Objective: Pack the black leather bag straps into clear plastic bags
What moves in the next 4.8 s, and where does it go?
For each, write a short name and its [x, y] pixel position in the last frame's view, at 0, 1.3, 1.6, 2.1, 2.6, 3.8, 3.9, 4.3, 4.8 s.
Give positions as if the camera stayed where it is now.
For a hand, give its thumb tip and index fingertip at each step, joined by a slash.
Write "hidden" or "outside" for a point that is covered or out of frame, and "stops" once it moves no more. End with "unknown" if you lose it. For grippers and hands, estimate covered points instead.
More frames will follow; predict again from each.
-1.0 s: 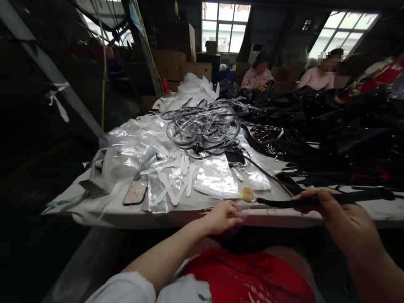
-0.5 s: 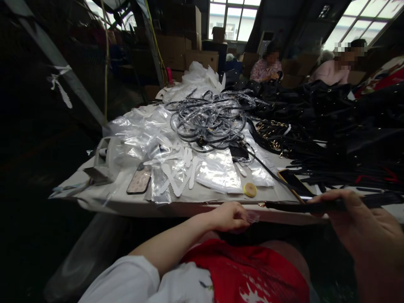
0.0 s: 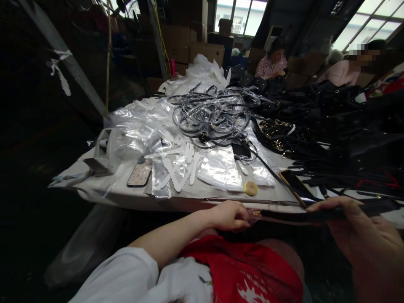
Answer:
black leather strap: [328, 214] [319, 207] [312, 203] [311, 209] [306, 204] [294, 202] [294, 203] [285, 203] [279, 200]
clear plastic sleeve bag: hidden [255, 217] [254, 216] [257, 219] [253, 214] [263, 208] [264, 208] [266, 206] [260, 208]
right hand: [340, 200]/[324, 204] [325, 195]/[312, 199] [309, 193]/[299, 196] [313, 202]/[306, 202] [306, 197]/[299, 198] [294, 194]/[294, 195] [306, 192]/[301, 194] [276, 199]/[274, 201] [290, 190]/[278, 186]

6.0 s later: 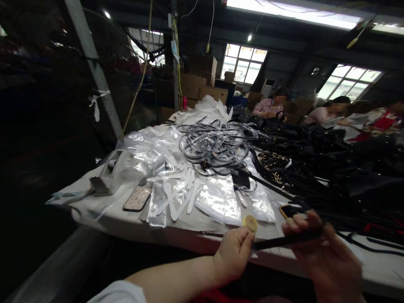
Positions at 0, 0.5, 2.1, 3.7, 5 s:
black leather strap: [284, 241] [285, 236] [391, 216] [403, 230] [259, 277]
clear plastic sleeve bag: [252, 247] [265, 244] [386, 218] [358, 251] [259, 277]
left hand: [252, 235]/[252, 250] [261, 229]/[264, 243] [378, 198]/[386, 205] outside [263, 244]/[262, 237]
right hand: [323, 224]/[308, 217] [288, 233]/[277, 216] outside/[379, 195] unknown

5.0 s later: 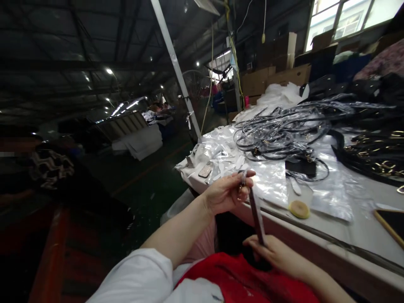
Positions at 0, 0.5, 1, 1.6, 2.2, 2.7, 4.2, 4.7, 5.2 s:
black leather strap: [256, 212] [255, 230] [215, 204] [209, 194] [220, 192] [226, 199] [227, 187] [235, 206] [225, 202]
clear plastic sleeve bag: [256, 212] [255, 230] [215, 204] [209, 194] [220, 192] [226, 199] [227, 187] [235, 206] [225, 202]
left hand: [246, 177]/[254, 179] [246, 239]/[243, 246] [214, 185]/[220, 191] [208, 175]/[218, 184] [211, 174]/[218, 188] [224, 204]/[224, 203] [227, 178]/[234, 186] [238, 216]/[234, 213] [224, 186]/[227, 199]
right hand: [250, 241]/[246, 253] [269, 219]/[268, 223] unknown

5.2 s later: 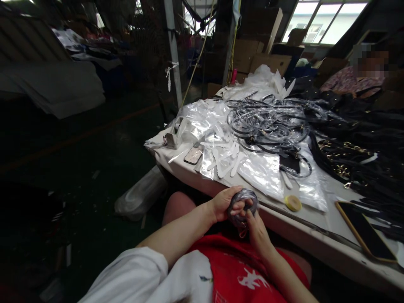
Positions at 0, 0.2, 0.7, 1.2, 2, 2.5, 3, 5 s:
black leather strap: [243, 206] [242, 207] [244, 223] [230, 223] [205, 192] [212, 199] [205, 200] [224, 218]
clear plastic sleeve bag: [243, 206] [242, 207] [244, 223] [230, 225] [205, 192] [212, 199] [205, 200] [224, 218]
white serrated plastic tie: hidden hidden hidden hidden [242, 167] [233, 170] [224, 206] [235, 212]
left hand: [242, 187]/[251, 205] [238, 187]/[247, 201] [253, 209]/[255, 210] [240, 207]/[236, 215] [213, 192]/[210, 199] [219, 196]/[217, 205] [213, 184]/[213, 197] [240, 202]/[238, 206]
right hand: [251, 209]/[240, 202] [247, 207]/[239, 201] [244, 225]/[241, 221] [233, 215]/[231, 211] [251, 168]/[251, 170] [237, 169]/[240, 170] [234, 214]/[237, 218] [234, 229]/[227, 206]

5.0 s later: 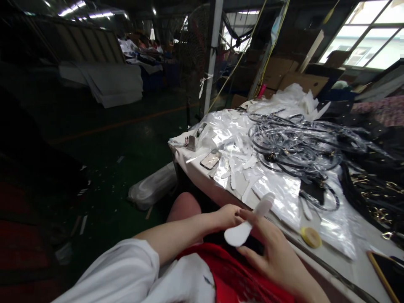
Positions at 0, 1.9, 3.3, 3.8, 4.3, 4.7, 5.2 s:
black leather strap: [231, 229] [232, 242] [224, 253] [226, 252] [225, 253] [225, 253] [228, 259]
clear plastic sleeve bag: [231, 229] [232, 242] [224, 253] [226, 252] [225, 253] [225, 253] [228, 259]
white serrated plastic tie: [247, 226] [260, 220] [248, 229] [244, 251] [243, 251] [237, 252] [239, 239]
white serrated plastic tie: [260, 209] [250, 215] [296, 193] stops
left hand: [250, 218]/[248, 221] [250, 229]/[243, 231] [235, 235]/[234, 241] [234, 232]/[236, 242] [233, 230]/[235, 241] [235, 231]/[235, 243] [241, 235]/[236, 249]
right hand: [243, 242]/[240, 217] [265, 211]/[259, 201] [256, 222]/[255, 226] [247, 250]/[248, 255] [247, 252]/[248, 257] [239, 255]/[240, 262] [233, 242]/[234, 245]

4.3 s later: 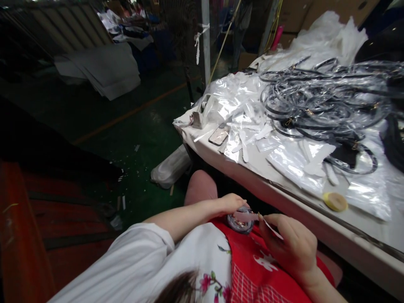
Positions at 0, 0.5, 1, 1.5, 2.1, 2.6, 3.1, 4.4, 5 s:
black leather strap: [241, 220] [240, 220] [243, 225] [272, 232] [274, 223] [272, 220] [275, 219] [274, 216] [275, 216]
clear plastic sleeve bag: [241, 220] [240, 220] [243, 225] [272, 232] [274, 223] [272, 220] [275, 219] [271, 213] [273, 213]
white serrated plastic tie: [258, 218] [252, 219] [253, 208] [275, 222] [287, 205] [282, 205] [280, 204] [290, 210] [282, 206]
left hand: [247, 201]/[250, 210] [249, 201]/[250, 212] [255, 205]/[251, 216] [280, 227]/[270, 233] [293, 219]/[289, 226] [287, 209]/[272, 218] [283, 207]/[273, 218] [286, 234]/[280, 220] [291, 217]/[274, 221]
right hand: [262, 220]/[263, 224] [254, 223]/[255, 228] [247, 211]/[249, 213] [267, 203]/[265, 214] [283, 204]/[283, 205] [288, 208]/[282, 203] [289, 210]/[282, 202] [307, 204]/[300, 212] [294, 199]/[285, 210]

